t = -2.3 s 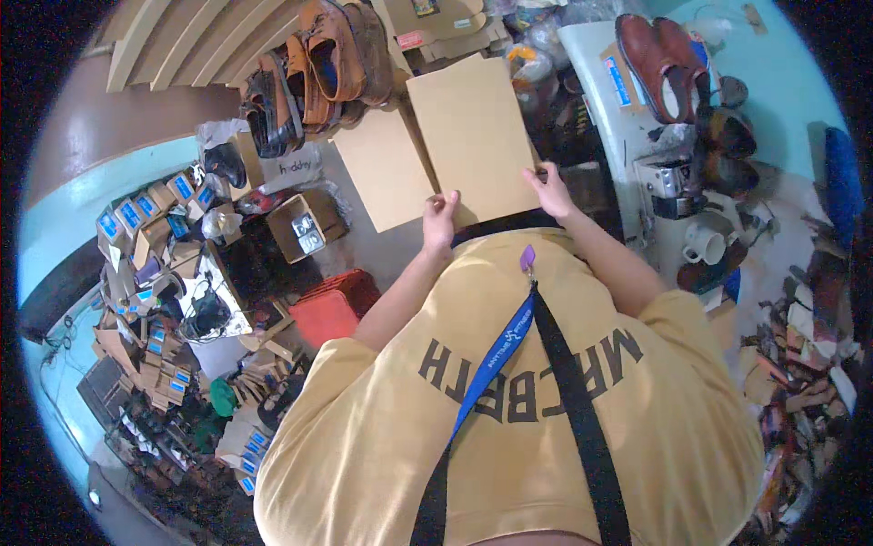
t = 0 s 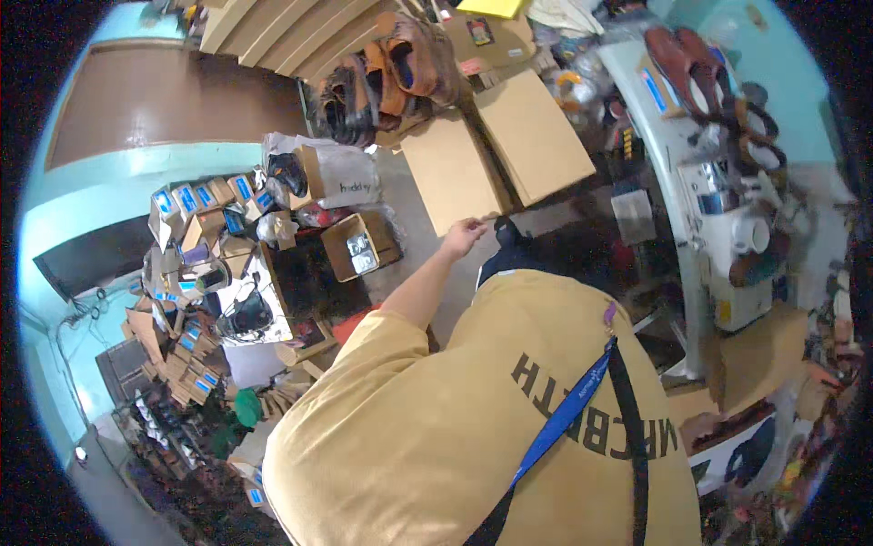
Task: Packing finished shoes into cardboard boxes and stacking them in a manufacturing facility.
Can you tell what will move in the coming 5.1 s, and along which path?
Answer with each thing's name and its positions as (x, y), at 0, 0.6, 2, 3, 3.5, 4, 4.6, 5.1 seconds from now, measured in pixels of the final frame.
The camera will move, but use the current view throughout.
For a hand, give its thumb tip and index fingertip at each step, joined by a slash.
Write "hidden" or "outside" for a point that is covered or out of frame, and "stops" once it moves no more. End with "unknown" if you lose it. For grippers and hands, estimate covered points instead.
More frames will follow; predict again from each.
cardboard shoe box lid: (532, 135) (532, 135) (545, 144) (539, 169) (577, 145) (673, 209) (822, 280) (806, 295)
cardboard shoe box base: hidden hidden hidden (531, 186) (577, 158) (665, 211) (781, 358) (764, 345)
tan and black boat shoe: (355, 96) (355, 96) (457, 187) (449, 188) (449, 188) (449, 188) hidden hidden
tan and black boat shoe: (333, 104) (333, 104) (452, 159) (442, 158) stops
left hand: (493, 231)/(491, 232) (363, 111)/(348, 120) (426, 193)/(431, 185) (526, 214)/(528, 218) (504, 180)/(513, 169) (566, 224)/(576, 196) (774, 298)/(785, 266) (780, 324)/(797, 290)
right hand: (695, 402)/(703, 396) (599, 152)/(605, 147) (586, 167)/(601, 160) (580, 214)/(587, 213) (610, 225)/(617, 212) (646, 318)/(679, 298) (745, 422)/(756, 411) (749, 403)/(751, 399)

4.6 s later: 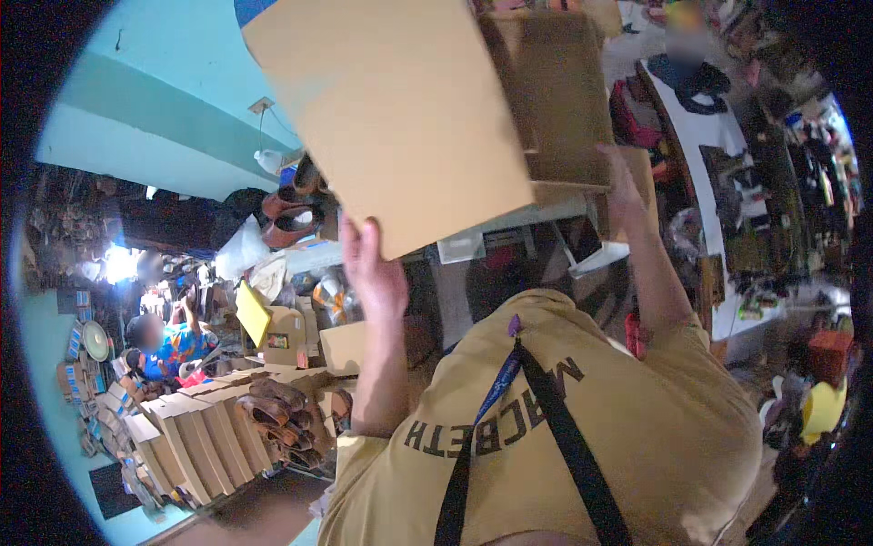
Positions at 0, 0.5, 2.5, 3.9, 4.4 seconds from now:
cardboard shoe box lid: (389, 116) (437, 110) (484, 118) stops
tan and black boat shoe: hidden hidden (386, 413) (559, 92) (572, 95)
left hand: (369, 221)/(359, 197) (441, 165)/(415, 141) (384, 447)/(385, 442) (488, 185)/(472, 157) (577, 165)/(557, 106)
right hand: (595, 158)/(592, 136) (606, 134)/(609, 127) (509, 331)/(501, 316) (572, 69)/(550, 84) (586, 67)/(556, 74)

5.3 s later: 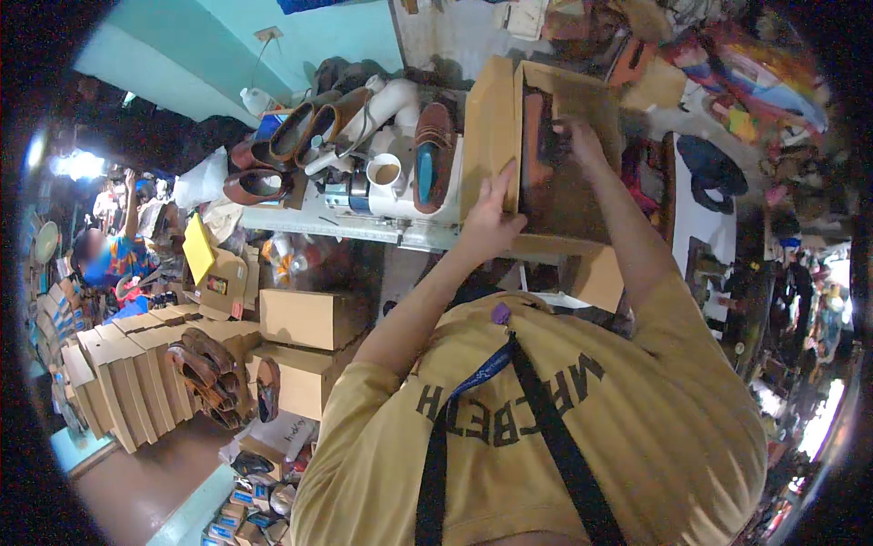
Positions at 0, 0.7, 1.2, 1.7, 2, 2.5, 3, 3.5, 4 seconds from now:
tan and black boat shoe: (267, 388) (267, 388) (267, 388) (273, 389) (269, 373) (318, 292) (634, 254) (595, 150) (587, 148)
left hand: (520, 218)/(512, 161) (530, 211)/(505, 158) (424, 273)/(401, 243) (292, 393)/(275, 392) (285, 391)/(277, 385) (333, 321)/(330, 316) (592, 213)/(599, 190) (511, 183)/(495, 158) (492, 171)/(494, 154)
right hand: (558, 123)/(556, 121) (546, 127)/(550, 117) (603, 117)/(593, 101) (533, 176)/(560, 148) (548, 225)/(571, 209) (417, 316)/(421, 252) (598, 227)/(649, 187) (607, 133)/(604, 144) (591, 170)/(576, 158)

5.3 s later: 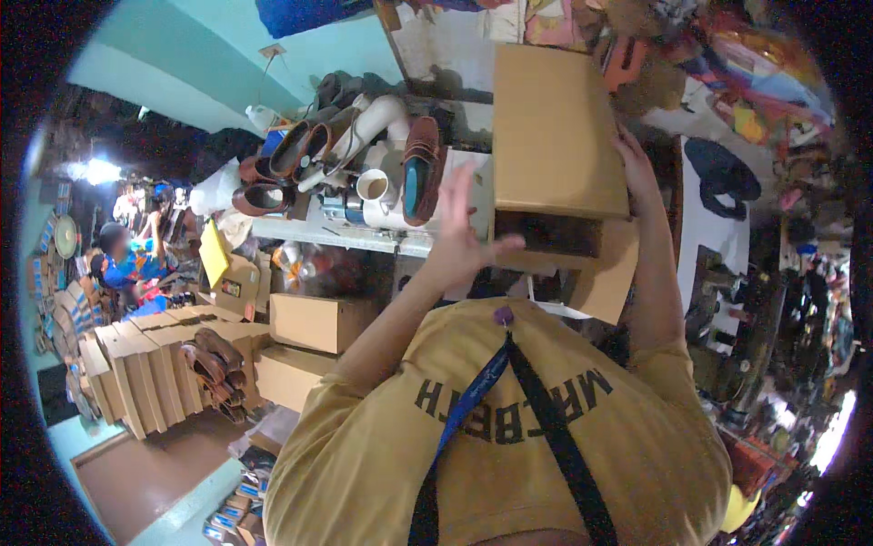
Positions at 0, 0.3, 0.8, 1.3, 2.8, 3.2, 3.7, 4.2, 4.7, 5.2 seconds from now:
cardboard shoe box lid: (557, 130) (555, 152) (546, 160) (561, 154) (513, 196) stops
cardboard shoe box base: (548, 239) (548, 239) (538, 255) (536, 236) hidden hidden hidden hidden hidden hidden
closed cardboard shoe box: (308, 322) (308, 322) (308, 322) (308, 322) (321, 346) (333, 375) (319, 380) (288, 311) (559, 171) (556, 172)
left hand: (519, 241)/(476, 160) (518, 254)/(498, 181) (506, 236)/(501, 200) (527, 181)/(514, 160) (303, 409)/(317, 398) (309, 417)/(310, 414) (293, 420)/(304, 410) (282, 394)/(292, 377) (361, 348)/(356, 316) (402, 329)/(396, 309)
right hand: (613, 132)/(612, 121) (616, 161)/(621, 147) (592, 206)/(612, 173) (608, 188)/(610, 170) (308, 337)/(311, 340) (339, 380)/(355, 375) (320, 367)/(335, 361) (300, 322)/(304, 295) (615, 155)/(600, 146) (608, 149)/(621, 121)

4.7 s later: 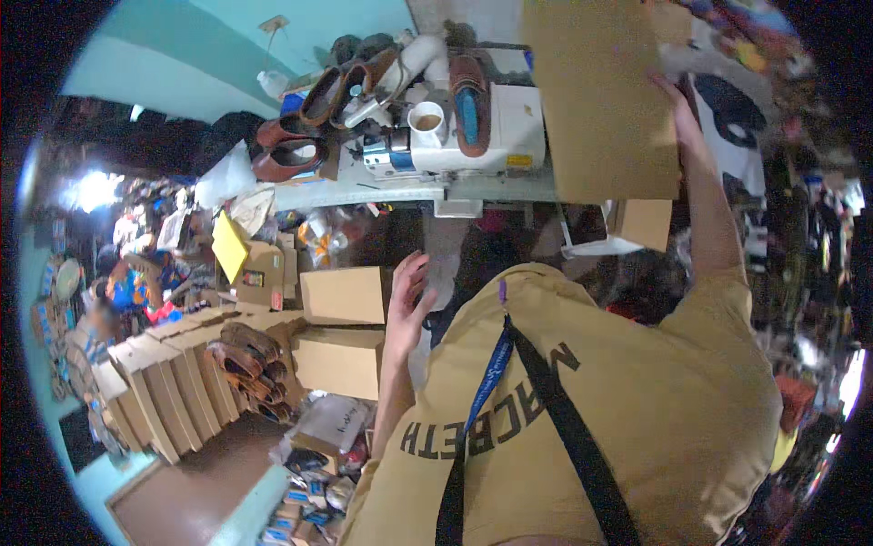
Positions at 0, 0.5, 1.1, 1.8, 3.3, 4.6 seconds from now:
closed cardboard shoe box: (603, 98) (602, 100) (581, 102) (600, 93) stops
orange-tan leather shoe: (235, 360) (235, 360) (235, 360) (235, 360) (398, 283) (524, 73)
orange-tan leather shoe: (251, 386) (251, 386) (251, 386) (245, 363) (340, 313) (517, 88)
left hand: (436, 293)/(425, 259) (477, 268)/(463, 250) (419, 336)/(412, 328) (255, 349)/(268, 361) (369, 357)/(367, 351) (402, 348)/(397, 344)
right hand: (652, 79)/(635, 74) (642, 77)/(649, 51) (521, 90)/(514, 58) (302, 338)/(290, 333) (376, 320)/(379, 313) (525, 80)/(524, 73)

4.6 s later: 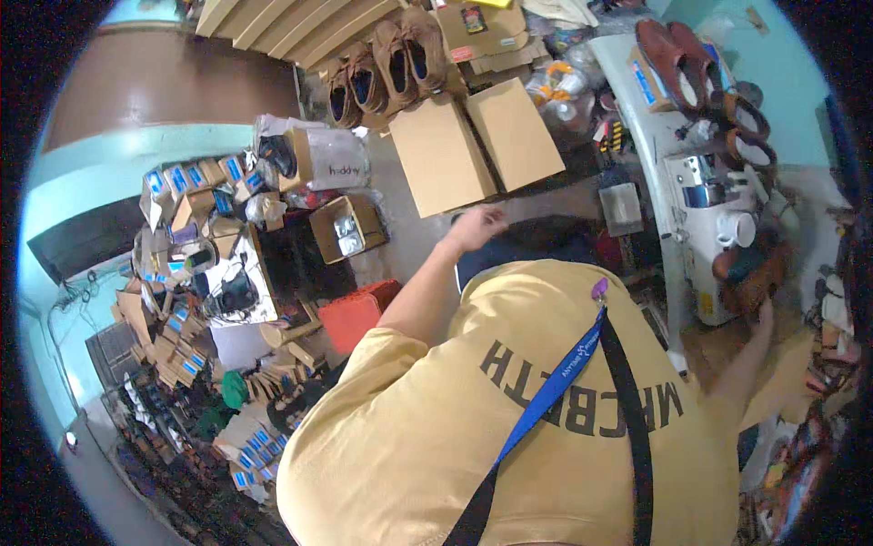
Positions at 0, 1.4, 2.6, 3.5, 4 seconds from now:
cardboard shoe box lid: (441, 153) (443, 174) (513, 134) stops
cardboard shoe box base: hidden (451, 184) (430, 183) (448, 183) (450, 179)
orange-tan leather shoe: (760, 283) (764, 274) (764, 274) (749, 216) (426, 182)
orange-tan leather shoe: (743, 270) (733, 252) stops
left hand: (501, 228)/(498, 217) (430, 219)/(427, 219) (423, 217)/(421, 211) (431, 219)/(426, 212) (432, 205)/(433, 211)
right hand: (753, 282)/(756, 278) (478, 207)/(499, 197) (499, 191)/(500, 175) (700, 247)/(707, 249) (444, 211)/(446, 205)

